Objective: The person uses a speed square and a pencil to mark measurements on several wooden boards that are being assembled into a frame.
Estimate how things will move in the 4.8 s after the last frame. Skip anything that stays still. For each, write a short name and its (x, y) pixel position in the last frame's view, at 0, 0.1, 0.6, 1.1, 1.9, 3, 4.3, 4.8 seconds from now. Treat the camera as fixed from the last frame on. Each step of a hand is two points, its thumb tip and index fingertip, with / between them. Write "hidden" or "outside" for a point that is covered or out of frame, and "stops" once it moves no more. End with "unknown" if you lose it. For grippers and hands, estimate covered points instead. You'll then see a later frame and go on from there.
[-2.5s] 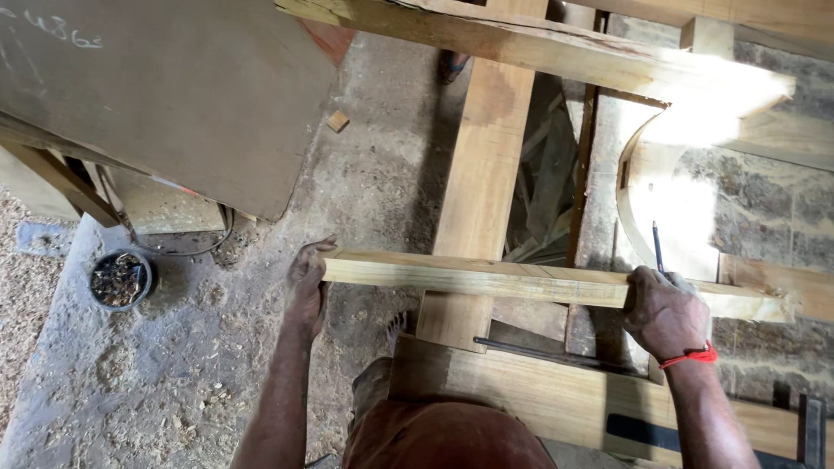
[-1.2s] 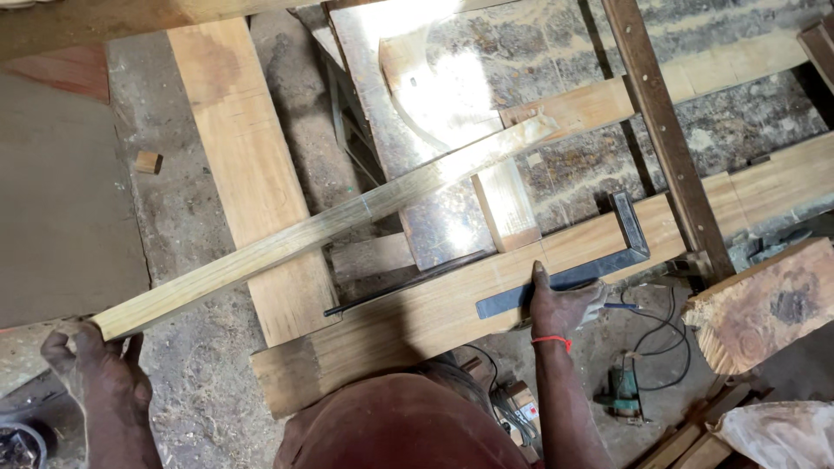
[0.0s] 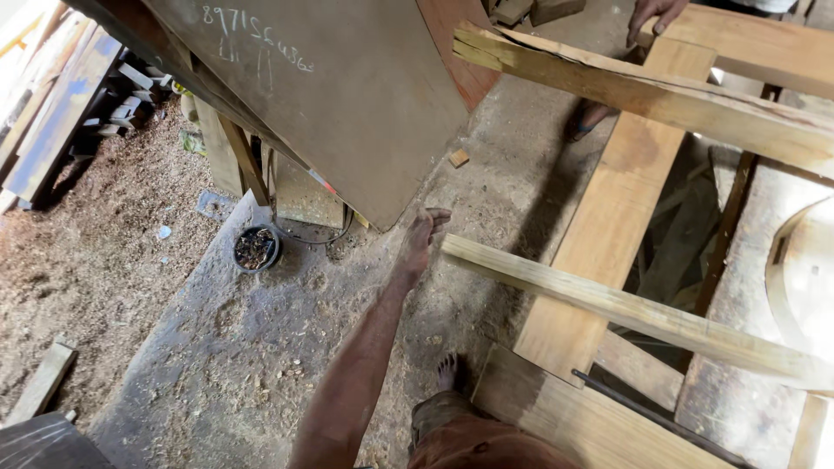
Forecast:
metal try square: (806, 412) (790, 386) (484, 298) (465, 258) (452, 271) stops
dark blue pencil: hidden hidden hidden hidden hidden (581, 308) (497, 256) (497, 257)
left hand: (426, 210)/(448, 210) (430, 201)/(452, 202) (579, 207)/(565, 167) (584, 249)/(548, 229) (549, 244)/(535, 248) (548, 241)/(538, 245) stops
right hand: (701, 395)/(683, 369) (683, 390)/(660, 360) (491, 318)/(482, 300) (455, 327)/(453, 308) (569, 388)/(554, 362) (592, 297)/(581, 290) (493, 261)/(496, 248) (493, 259)/(495, 250)

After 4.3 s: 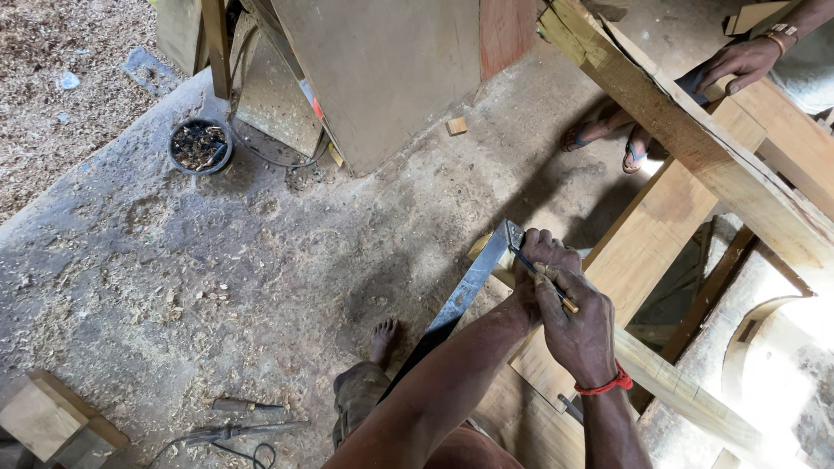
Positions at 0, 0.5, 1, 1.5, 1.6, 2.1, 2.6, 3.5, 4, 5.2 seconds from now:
long pale wooden board: (628, 350) (628, 350) (628, 350) (628, 350) (628, 350) (628, 350) (628, 350) (628, 350) (628, 350) (676, 393)
metal try square: (478, 274) (475, 272) (474, 274) (475, 270) (477, 274) (476, 274) (473, 274) (630, 362) (659, 414) outside
dark blue pencil: (545, 280) (544, 280) (540, 283) (553, 289) (545, 287) (526, 304) (618, 362) (684, 455) outside outside
left hand: (575, 272)/(557, 276) (573, 270)/(557, 274) (574, 274)/(557, 278) (577, 271)/(562, 273) (577, 276)/(561, 277) (572, 278)/(559, 281) (569, 279)/(557, 272) outside/(743, 423) (561, 303)/(565, 294) (548, 331)/(556, 270)
right hand: (542, 284)/(543, 270) (543, 283)/(540, 271) (537, 289)/(536, 281) (550, 294)/(546, 280) (548, 290)/(545, 277) (531, 305)/(523, 297) (621, 359)/(605, 338) (613, 409)/(613, 402) outside outside

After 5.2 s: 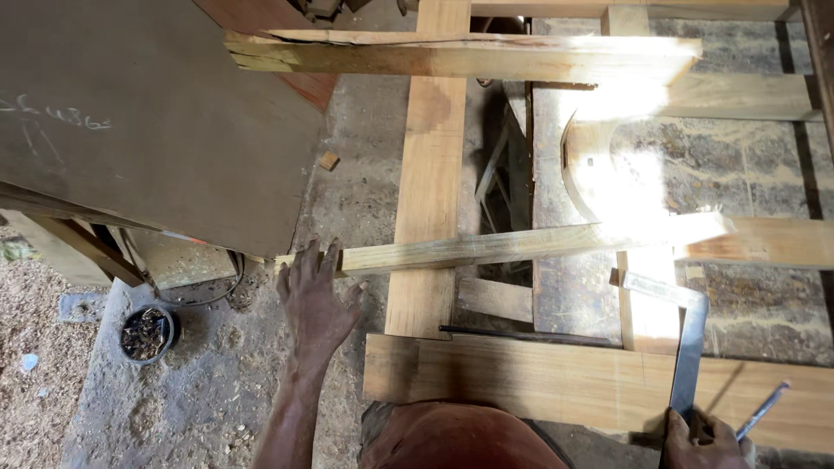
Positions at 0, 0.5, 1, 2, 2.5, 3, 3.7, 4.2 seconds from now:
long pale wooden board: (508, 246) (505, 239) (478, 249) (481, 238) (486, 244) (486, 288) (483, 295) (493, 292)
metal try square: (689, 345) (682, 327) (684, 332) (692, 340) (682, 347) (744, 360) (665, 320) (657, 326)
dark blue pencil: (761, 412) (757, 371) (755, 370) (779, 386) (780, 453) (761, 434) (731, 405) (720, 402)
left hand: (365, 286)/(332, 242) (395, 296)/(367, 241) (453, 288)/(439, 237) (463, 270)/(442, 216) (459, 290)/(444, 229) (448, 328)/(447, 258) (631, 286)/(623, 264) (626, 278)/(613, 267)
right hand: (671, 413)/(700, 419) (664, 384)/(699, 382) (669, 384)/(705, 374) (678, 383)/(723, 387) (687, 407)/(715, 419) (724, 457)/(740, 459) (661, 395)/(677, 417) (652, 406)/(667, 419)

